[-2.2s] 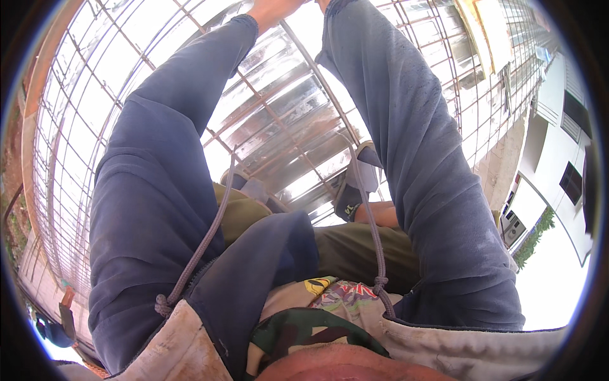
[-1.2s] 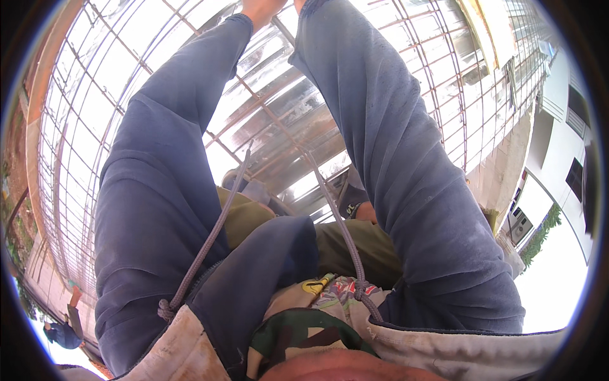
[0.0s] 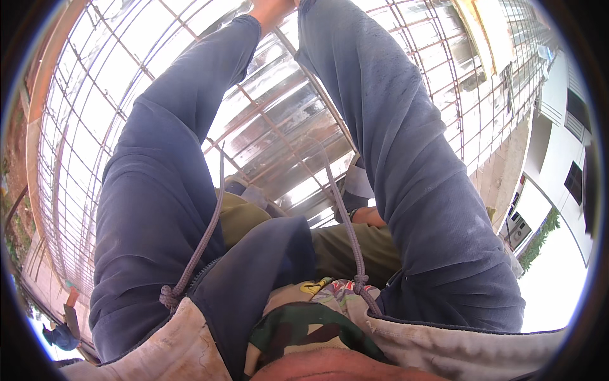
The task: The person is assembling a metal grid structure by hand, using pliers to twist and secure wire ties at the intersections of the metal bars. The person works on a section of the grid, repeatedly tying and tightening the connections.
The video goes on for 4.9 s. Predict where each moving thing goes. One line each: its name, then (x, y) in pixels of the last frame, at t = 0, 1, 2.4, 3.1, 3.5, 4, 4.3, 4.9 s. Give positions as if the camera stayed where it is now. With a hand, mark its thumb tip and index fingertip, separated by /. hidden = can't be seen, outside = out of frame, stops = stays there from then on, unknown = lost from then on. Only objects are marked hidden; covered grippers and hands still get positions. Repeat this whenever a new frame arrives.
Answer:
metal pliers with dark blue handles: hidden hidden (324, 106) (326, 111) (326, 105) (357, 121) (358, 121) (368, 95)
thin wire tie: hidden hidden hidden hidden hidden (359, 110) (351, 110) (334, 111)
left hand: outside outside (330, 92)/(331, 100) (348, 104)/(332, 107) (324, 110)/(306, 112) (358, 115)/(351, 122) (346, 119)/(328, 118) (323, 115)/(318, 106)
right hand: outside outside (343, 123)/(336, 128) (345, 128)/(337, 130) (364, 129)/(363, 128) (374, 109)/(374, 99) (368, 103)/(359, 90) (349, 121)/(344, 114)

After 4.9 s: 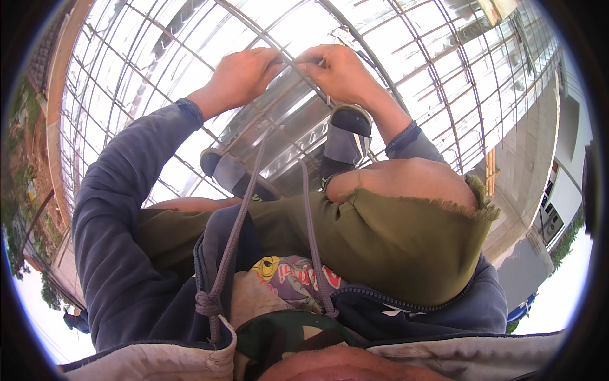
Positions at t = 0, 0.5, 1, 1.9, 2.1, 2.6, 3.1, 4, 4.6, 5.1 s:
thin wire tie: (288, 62) (286, 59) (276, 49) (261, 36) (262, 33) (266, 31) (268, 32) (250, 34) (269, 29) (255, 48)
left hand: (277, 68)/(273, 61) (278, 57)/(277, 56) (224, 54)/(224, 43) (254, 40)/(251, 37) (253, 38)/(249, 36) (251, 38)/(245, 39) (258, 34)/(250, 39) (267, 42)/(245, 27) (262, 33)/(252, 17) (256, 35)/(255, 25)
right hand: (304, 68)/(301, 63) (294, 64)/(294, 66) (312, 32)/(312, 33) (272, 35)/(278, 32) (276, 29)/(277, 25) (285, 30)/(285, 27) (281, 32)/(285, 30) (261, 41)/(263, 39) (288, 24)/(284, 24) (248, 64)/(248, 61)

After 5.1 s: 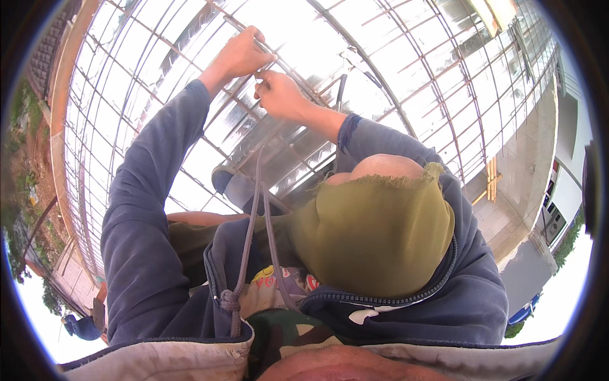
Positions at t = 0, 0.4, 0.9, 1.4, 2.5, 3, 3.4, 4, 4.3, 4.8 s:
metal pliers with dark blue handles: (344, 76) (344, 76) (354, 72) (349, 73) (286, 44) (281, 48) (304, 43) (288, 21) (293, 19) (285, 20)
left hand: (264, 55)/(263, 44) (264, 61)/(258, 66) (251, 36)/(250, 34) (258, 32)/(256, 23) (266, 14)/(265, 9) (269, 22)/(270, 12) (296, 66)/(299, 30) (305, 37)/(303, 35) (300, 20)/(296, 7) (316, 35)/(313, 28)
right hand: (257, 85)/(257, 81) (341, 92)/(359, 80) (340, 105)/(350, 88) (347, 103)/(349, 90) (310, 47)/(299, 29) (304, 59)/(305, 51) (300, 45)/(315, 44) (286, 16)/(277, 9) outside (298, 20)/(296, 13)

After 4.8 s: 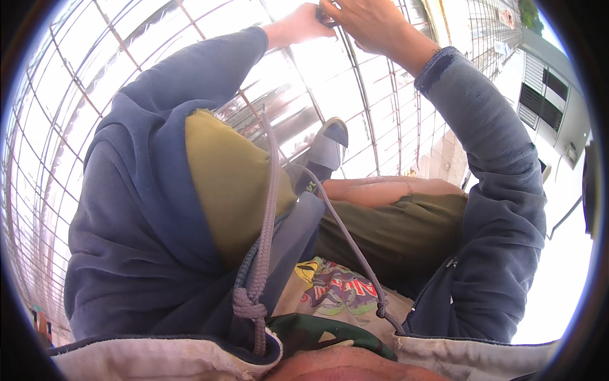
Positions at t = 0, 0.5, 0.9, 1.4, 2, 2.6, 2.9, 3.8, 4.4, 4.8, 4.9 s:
metal pliers with dark blue handles: (325, 15) (329, 18) (326, 20) (356, 90) (314, 62) (356, 75) stops
thin wire tie: hidden hidden hidden (270, 7) (208, 21) (322, 92) (321, 98) (304, 92) (308, 96) stops
left hand: (340, 38)/(332, 30) (338, 31)/(329, 18) (308, 21)/(308, 14) outside (207, 22)/(205, 21) (311, 91)/(318, 83) (303, 109)/(320, 106) (300, 94)/(289, 91) (306, 96)/(298, 92) stops
right hand: (343, 21)/(344, 15) (334, 11)/(340, 10) (341, 14)/(348, 14) (362, 99)/(368, 103) (322, 68)/(330, 73) (334, 97)/(324, 93) (333, 94)/(320, 94) (315, 93)/(313, 93) (312, 105)/(311, 105) (314, 117)/(310, 106) (317, 112)/(311, 103)

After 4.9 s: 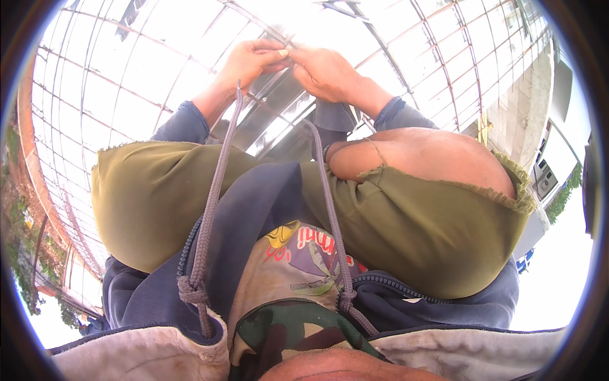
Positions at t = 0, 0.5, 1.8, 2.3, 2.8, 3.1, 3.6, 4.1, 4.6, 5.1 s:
metal pliers with dark blue handles: (341, 8) (341, 8) hidden (331, 6) (337, 26) (306, 41) (295, 68) (304, 74) (302, 68) (313, 60)
left hand: (283, 51)/(283, 50) (275, 50)/(273, 45) (287, 51)/(276, 44) (277, 52)/(283, 46) (274, 54)/(272, 40) (310, 82)/(318, 77) (299, 104)/(307, 100) (296, 116)/(302, 126) (299, 106)/(310, 115) (323, 116)/(312, 87)
right hand: (299, 65)/(294, 55) (289, 48)/(288, 40) (342, 11)/(333, 3) (336, 8)/outside (332, 37)/(331, 32) (302, 56)/(298, 69) (307, 99)/(294, 98) (319, 93)/(320, 94) (314, 62)/(320, 66) (316, 50)/(323, 57)

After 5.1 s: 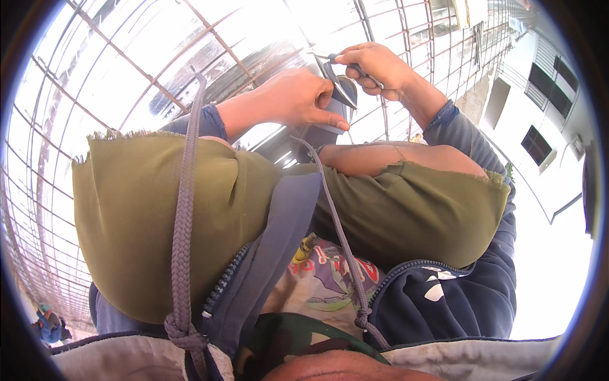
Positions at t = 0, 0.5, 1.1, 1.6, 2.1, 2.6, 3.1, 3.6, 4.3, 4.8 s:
metal pliers with dark blue handles: (331, 67) (355, 74) (331, 49) (304, 24) hidden hidden hidden outside (318, 157) (274, 222)
left hand: (330, 119)/(319, 90) (350, 77)/(361, 65) (323, 36)/(324, 31) (324, 39)/(320, 33) (322, 36)/(320, 12) (336, 49)/(339, 28) (333, 48)/(337, 38) outside (182, 228)/(170, 202) (169, 254)/(157, 238)
right hand: (340, 59)/(341, 66) (350, 74)/(364, 62) outside outside outside (323, 27)/(319, 43) (337, 16)/(327, 49) outside (325, 182)/(322, 183) (267, 244)/(267, 239)

